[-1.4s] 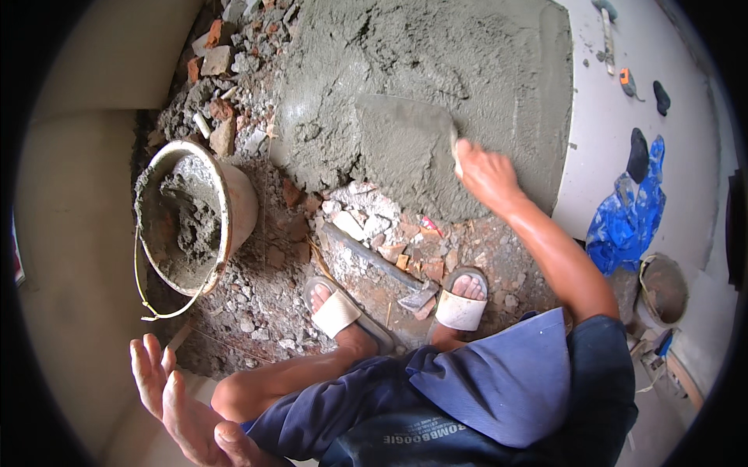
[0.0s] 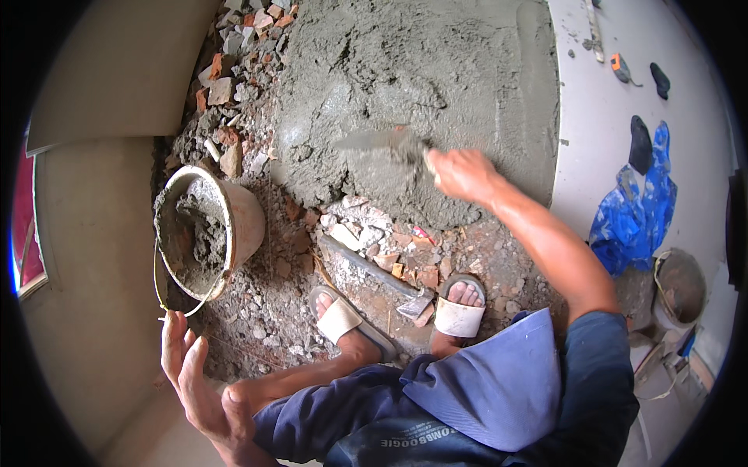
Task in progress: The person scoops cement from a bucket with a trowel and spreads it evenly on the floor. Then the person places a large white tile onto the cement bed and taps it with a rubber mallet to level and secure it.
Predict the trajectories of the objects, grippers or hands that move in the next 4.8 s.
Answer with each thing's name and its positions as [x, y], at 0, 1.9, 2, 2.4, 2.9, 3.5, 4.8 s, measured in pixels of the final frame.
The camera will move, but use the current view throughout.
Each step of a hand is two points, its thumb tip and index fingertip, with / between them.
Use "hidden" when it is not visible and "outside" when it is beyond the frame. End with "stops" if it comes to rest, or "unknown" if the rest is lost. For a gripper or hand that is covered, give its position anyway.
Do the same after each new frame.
steel trowel with wooden handle: [397, 142] [401, 103] [399, 104] [407, 94] [468, 126] [470, 154] [439, 122]
left hand: [236, 390]/[194, 334] [225, 392]/[191, 342] [226, 391]/[192, 342] [199, 379]/[176, 328] [258, 373]/[237, 317] [223, 358]/[217, 308] [270, 364]/[257, 315]
right hand: [446, 166]/[447, 165] [446, 128]/[446, 126] [447, 128]/[447, 125] [457, 111]/[454, 113] [517, 151]/[519, 140] [518, 175]/[518, 172] [487, 133]/[496, 120]

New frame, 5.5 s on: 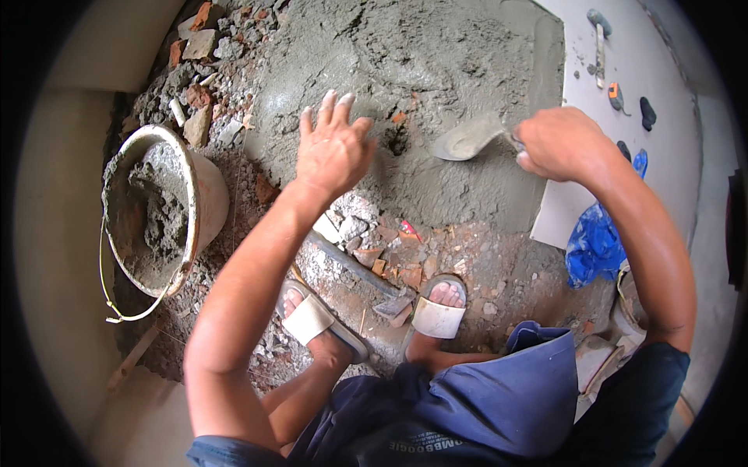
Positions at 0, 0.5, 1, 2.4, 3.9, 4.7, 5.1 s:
steel trowel with wooden handle: [479, 137] [514, 196] [520, 200] [529, 204] [500, 86] [540, 153] [538, 163]
cement-smeared orange brick chunk: [399, 119] [399, 119] [397, 124] [398, 125] [397, 126] [404, 104] [402, 115]
left hand: [373, 139]/[362, 125] [403, 133]/[385, 121] [402, 131]/[382, 127] [392, 108]/[379, 106] [405, 136]/[394, 124] [407, 105]/[402, 94] [411, 120]/[399, 101]
right hand: [535, 152]/[543, 147] [534, 240]/[544, 235] [531, 243]/[540, 244] [534, 248]/[535, 239] [518, 131]/[532, 129] [543, 194]/[551, 192] [541, 206]/[549, 201]

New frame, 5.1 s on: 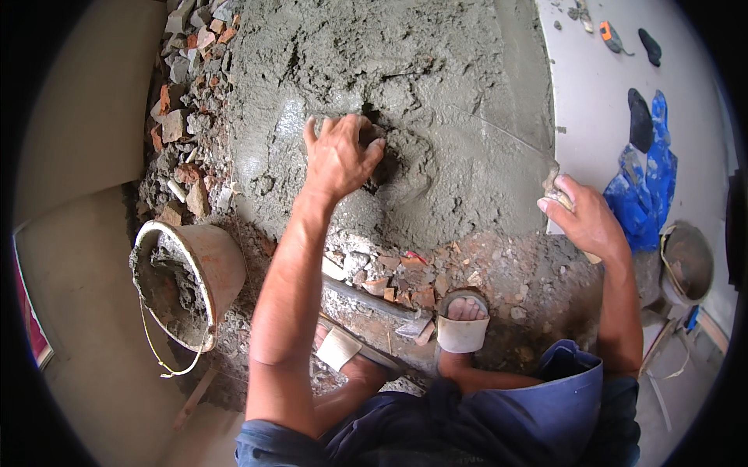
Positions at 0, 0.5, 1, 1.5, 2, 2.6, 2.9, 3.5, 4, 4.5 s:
steel trowel with wooden handle: [533, 152] [534, 154] [439, 148] [430, 81] [398, 177] [408, 115] [286, 126] [192, 295] [279, 193] [395, 97]
cement-smeared orange brick chunk: [370, 140] [354, 161] [333, 311] [319, 321] [316, 301] stops
left hand: [379, 143]/[364, 125] [341, 179]/[342, 141] [326, 322]/[320, 291] [311, 330]/[305, 304] [286, 357]/[274, 329] [178, 366]/[186, 355] [164, 323]/[179, 312] [168, 320]/[177, 308] [198, 334]/[204, 321] [223, 337]/[226, 331]
right hand: [544, 204]/[556, 193] [543, 215]/[555, 204] [481, 195]/[493, 182] [461, 124]/[476, 117] [443, 207]/[462, 203] [434, 155]/[458, 155] [339, 181]/[361, 159] [196, 293]/[195, 275] [339, 237]/[334, 201] [432, 127]/[454, 118]

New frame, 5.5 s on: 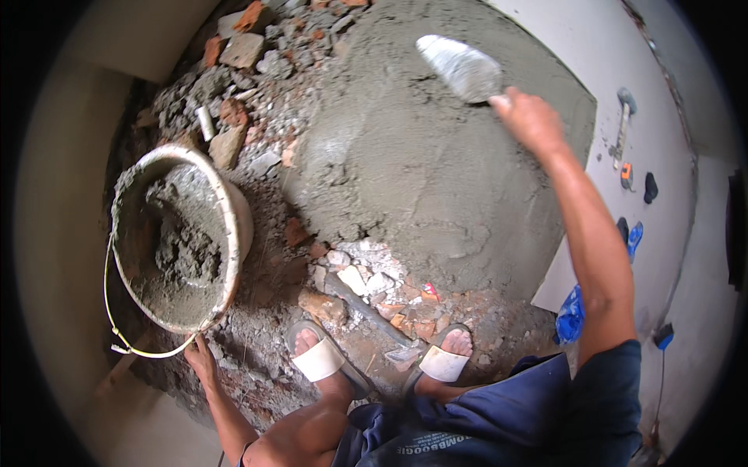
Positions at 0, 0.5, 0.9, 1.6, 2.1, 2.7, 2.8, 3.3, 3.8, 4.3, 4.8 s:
steel trowel with wooden handle: [470, 75] [362, 234] [363, 184] [529, 112] [567, 212] [216, 148] [224, 167] [292, 212] [520, 65] [429, 20] [526, 66]
white cement bucket with thin handle: [180, 238] [180, 238] [180, 238] [180, 238] [180, 238] [188, 225] [186, 225] [190, 230] [182, 228] stops
left hand: [196, 330]/[198, 331] [195, 341]/[199, 344] [187, 337]/[191, 336] [142, 390]/[149, 379] [99, 263]/[107, 258] [114, 232]/[123, 228] [117, 224]/[123, 222] [117, 235]/[129, 231] [94, 244]/[83, 224] [119, 242]/[107, 227] [116, 240]/[108, 225]
right hand: [492, 96]/[509, 98] [399, 256]/[422, 249] [414, 202]/[433, 186] [536, 135]/[537, 149] [573, 243]/[576, 250] [256, 160]/[274, 148] [246, 193]/[269, 183] [339, 258]/[357, 245] [513, 92]/[516, 102] [428, 16]/[431, 36] [528, 77]/[536, 89]

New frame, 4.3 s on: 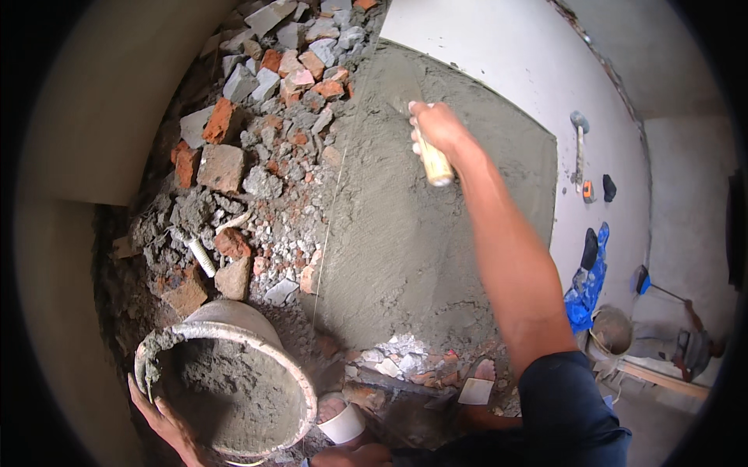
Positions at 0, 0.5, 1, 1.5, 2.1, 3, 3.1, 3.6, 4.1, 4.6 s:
steel trowel with wooden handle: [411, 107] [499, 134] [409, 95] [461, 118] [460, 94] [529, 150] [533, 154] [544, 148] [562, 165] [536, 173]
right hand: [412, 106]/[413, 123] [504, 149]/[509, 153] [419, 105]/[426, 121] [480, 142]/[489, 147] [474, 108]/[483, 122] [535, 166]/[540, 175] [543, 171]/[547, 181] [553, 158]/[557, 168] [570, 174]/[572, 185] [545, 177]/[540, 189]

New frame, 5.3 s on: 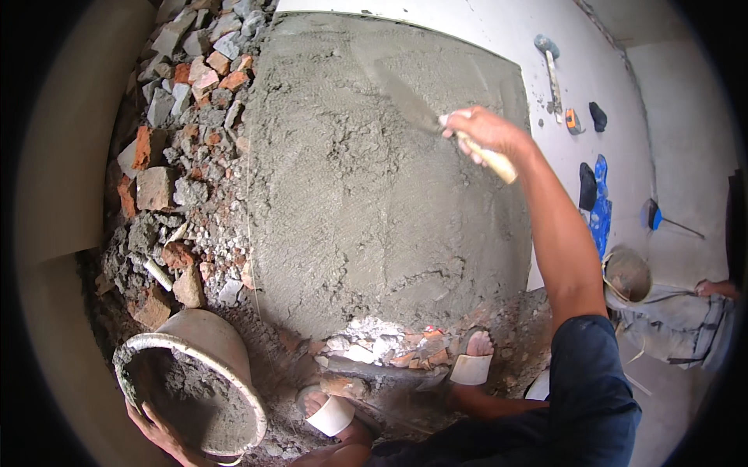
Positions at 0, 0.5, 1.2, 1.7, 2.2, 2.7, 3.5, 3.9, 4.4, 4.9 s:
steel trowel with wooden handle: [423, 114] [476, 145] [343, 130] [371, 138] [334, 112] [320, 124] [525, 137] [509, 199] [525, 198] [470, 173]
right hand: [441, 123]/[446, 135] [476, 150]/[474, 166] [347, 126]/[362, 141] [376, 143]/[387, 160] [350, 138]/[374, 147] [341, 159]/[362, 156] [533, 148]/[535, 166] [516, 234]/[519, 230] [526, 225]/[530, 221] [484, 154]/[478, 154]

